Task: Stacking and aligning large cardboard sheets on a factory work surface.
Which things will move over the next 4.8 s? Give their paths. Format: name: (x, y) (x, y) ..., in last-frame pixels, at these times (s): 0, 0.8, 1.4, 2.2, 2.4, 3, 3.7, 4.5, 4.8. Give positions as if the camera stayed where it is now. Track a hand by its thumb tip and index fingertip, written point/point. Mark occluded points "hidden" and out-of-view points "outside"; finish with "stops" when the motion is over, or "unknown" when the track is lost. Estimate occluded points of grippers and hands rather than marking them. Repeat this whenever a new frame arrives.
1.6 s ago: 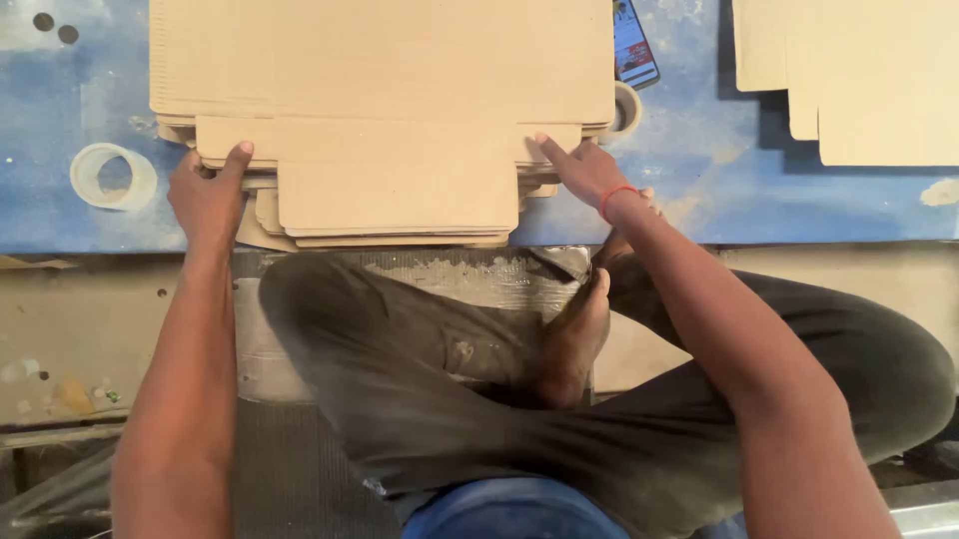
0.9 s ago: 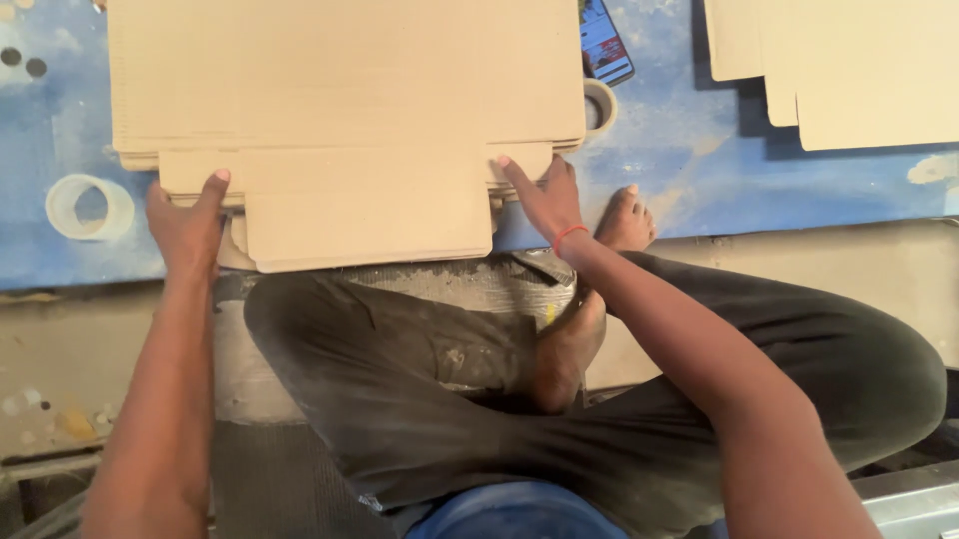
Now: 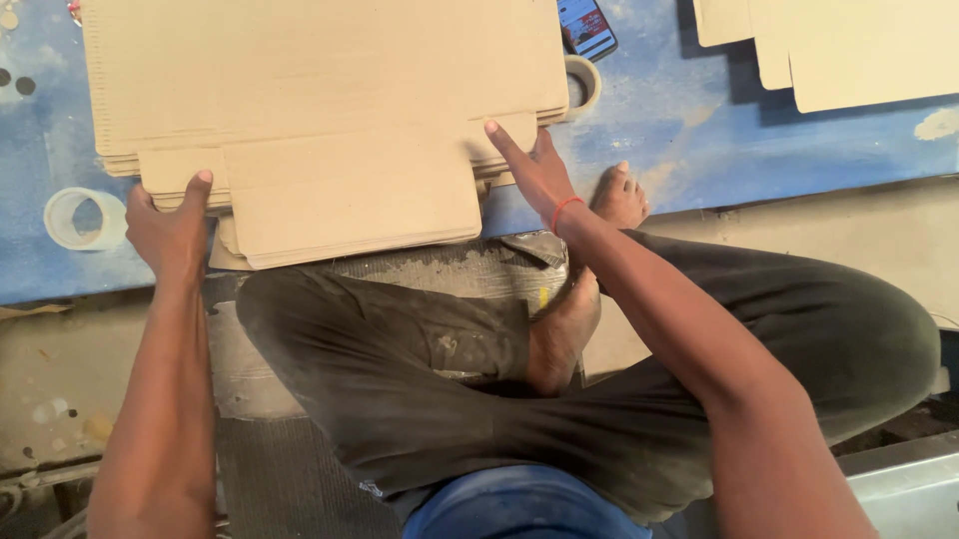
left hand: (205, 175)/(174, 184) (210, 170)/(153, 173) (206, 172)/(156, 179) (214, 183)/(160, 189) (211, 184)/(168, 194) (168, 156)/(193, 154) (157, 157)/(188, 155) (214, 163)/(182, 162) (212, 164)/(178, 158)
right hand: (491, 129)/(519, 127) (488, 132)/(521, 141) (495, 140)/(516, 142) (499, 140)/(508, 147) (515, 136)/(520, 146) (526, 109)/(492, 143) (537, 96)/(516, 136) (514, 125)/(527, 129) (513, 131)/(522, 127)

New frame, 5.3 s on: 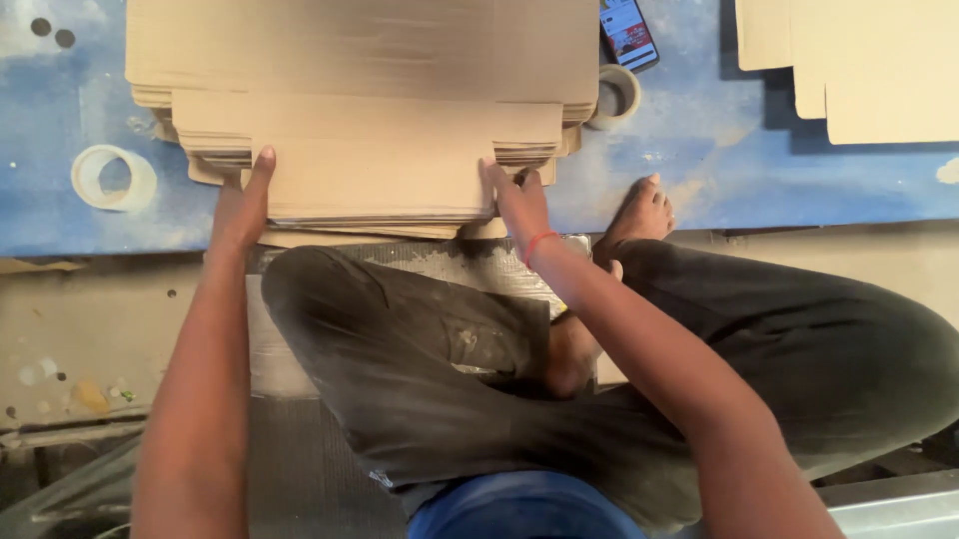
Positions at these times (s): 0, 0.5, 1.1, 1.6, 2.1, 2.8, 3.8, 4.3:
stack of die-cut cardboard sheets: (364, 72) (374, 71) (373, 85) (427, 97) (356, 98) (363, 113) (388, 121) (356, 107)
left hand: (270, 152)/(240, 153) (309, 185)/(288, 177) (266, 193)/(263, 178) (295, 186)/(285, 168) (237, 171)/(252, 174) (277, 203)/(286, 207) (351, 198)/(383, 216) (341, 199)/(379, 212)
right hand: (496, 157)/(516, 162) (510, 149)/(506, 158) (507, 149)/(496, 158) (519, 149)/(495, 158) (490, 159)/(475, 171) (540, 159)/(515, 164) (517, 187)/(518, 182) (517, 192)/(519, 190)

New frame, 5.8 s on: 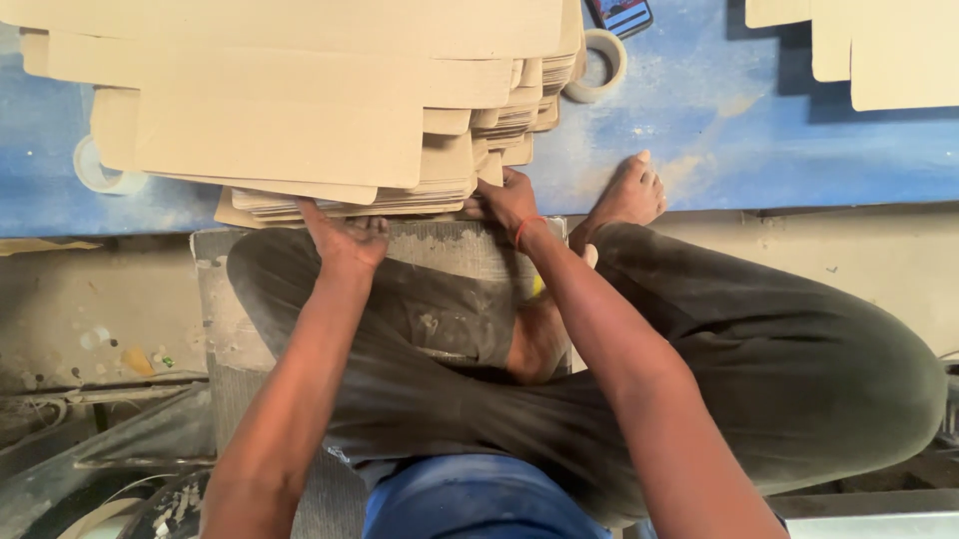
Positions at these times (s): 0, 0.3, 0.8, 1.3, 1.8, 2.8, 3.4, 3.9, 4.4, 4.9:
stack of die-cut cardboard sheets: (300, 72) (298, 77) (293, 73) (286, 78) (271, 73) (276, 79) (284, 78) (313, 78) (317, 88) (369, 83)
left hand: (296, 190)/(343, 190) (303, 188)/(345, 194) (299, 193)/(341, 194) (290, 193)/(322, 180) (247, 182)/(293, 163) (283, 189)/(325, 169) (290, 196)/(339, 200) (104, 147)/(17, 158) (158, 108)/(132, 114) (246, 166)/(205, 172)
right hand: (470, 174)/(470, 177) (462, 188)/(467, 186) (459, 183)/(464, 190) (459, 179)/(466, 179) (449, 183)/(452, 183) (443, 194)/(438, 196) (444, 198)/(442, 193) (533, 143)/(518, 150) (488, 89)/(499, 89) (557, 70)/(574, 53)

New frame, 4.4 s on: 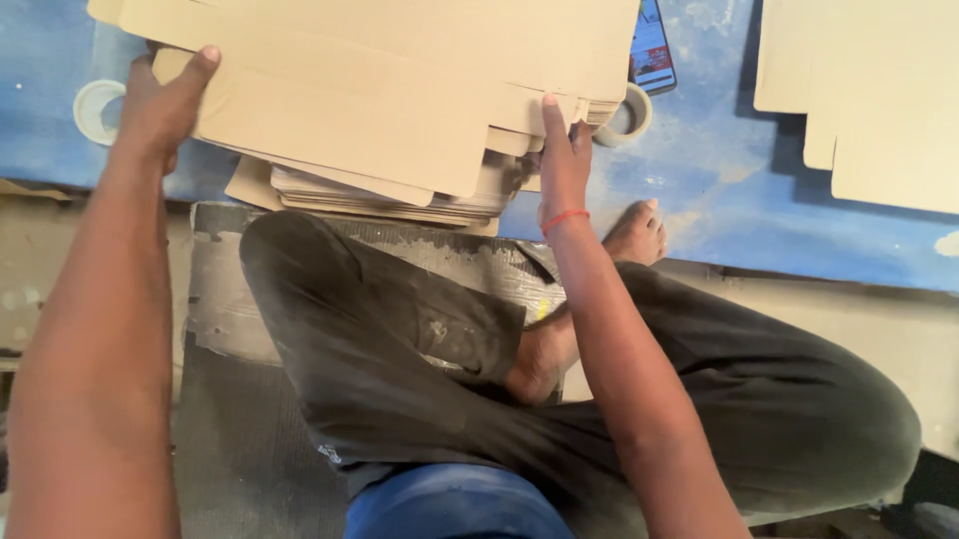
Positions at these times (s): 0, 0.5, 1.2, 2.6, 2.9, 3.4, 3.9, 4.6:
stack of die-cut cardboard sheets: (375, 67) (429, 74) (435, 73) (444, 46) (443, 39) (434, 12) (417, 15) (426, 26)
left hand: (214, 53)/(171, 52) (297, 130)/(242, 128) (253, 88)/(248, 106) (329, 151)/(310, 153) (344, 170)/(331, 160) (331, 156)/(272, 137) (286, 110)/(297, 122) (315, 155)/(312, 143)
right hand: (554, 102)/(553, 105) (616, 98)/(625, 86) (538, 145)/(528, 152) (527, 146)/(507, 148) (546, 142)/(520, 144) (536, 138)/(520, 143) (522, 125)/(507, 129) (527, 107)/(505, 125)

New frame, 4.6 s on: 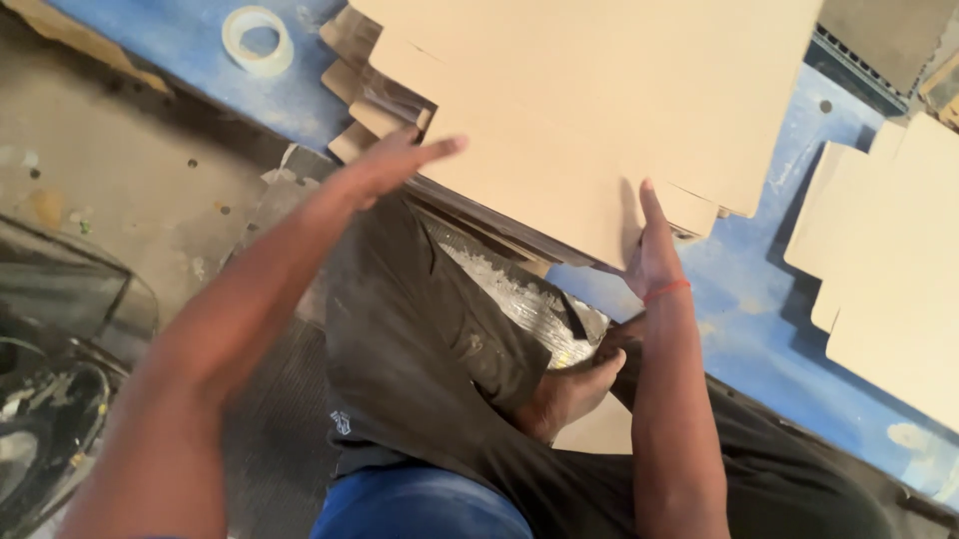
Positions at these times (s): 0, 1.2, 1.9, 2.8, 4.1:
stack of die-cut cardboard sheets: (584, 87) (592, 53) (588, 55) (592, 94) (535, 110)
left hand: (458, 144)/(439, 130) (391, 122)/(376, 110) (403, 119)/(401, 132) (416, 149)/(396, 107) (407, 64)/(414, 87)
right hand: (651, 186)/(608, 190) (654, 203)/(638, 196) (654, 197)/(634, 189) (715, 184)/(674, 170) (617, 198)/(589, 202)

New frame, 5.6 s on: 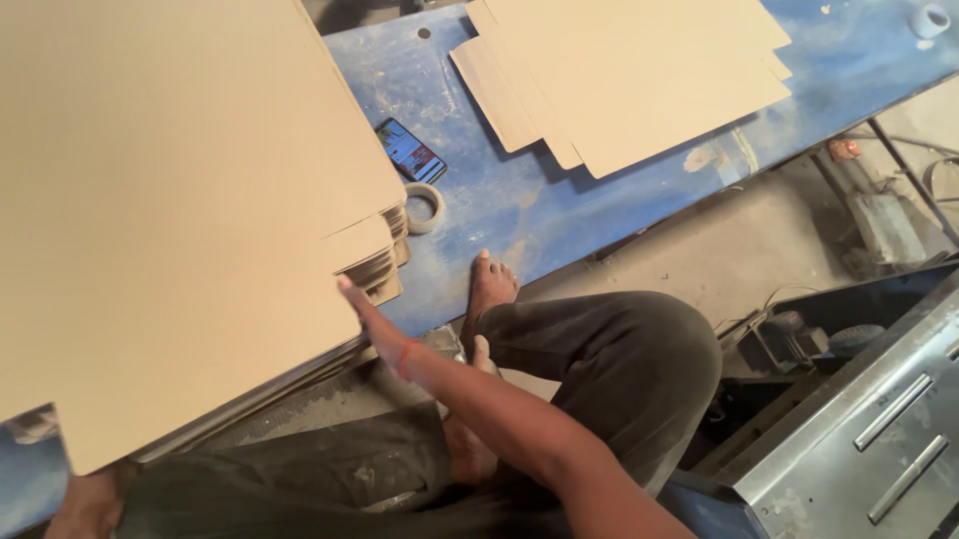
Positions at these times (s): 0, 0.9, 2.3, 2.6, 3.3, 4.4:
stack of die-cut cardboard sheets: (157, 187) (112, 191) (107, 205) (132, 250) (221, 250) (216, 231)
left hand: (98, 413)/(116, 399) (48, 445)/(61, 436) (122, 412)/(107, 384) (64, 402)/(87, 383) (113, 411)/(110, 396) (57, 409)/(76, 400)
right hand: (342, 285)/(334, 289) (313, 295)/(336, 300) (335, 287)/(329, 288) (357, 276)/(343, 282) (340, 286)/(321, 287) (350, 287)/(339, 298)

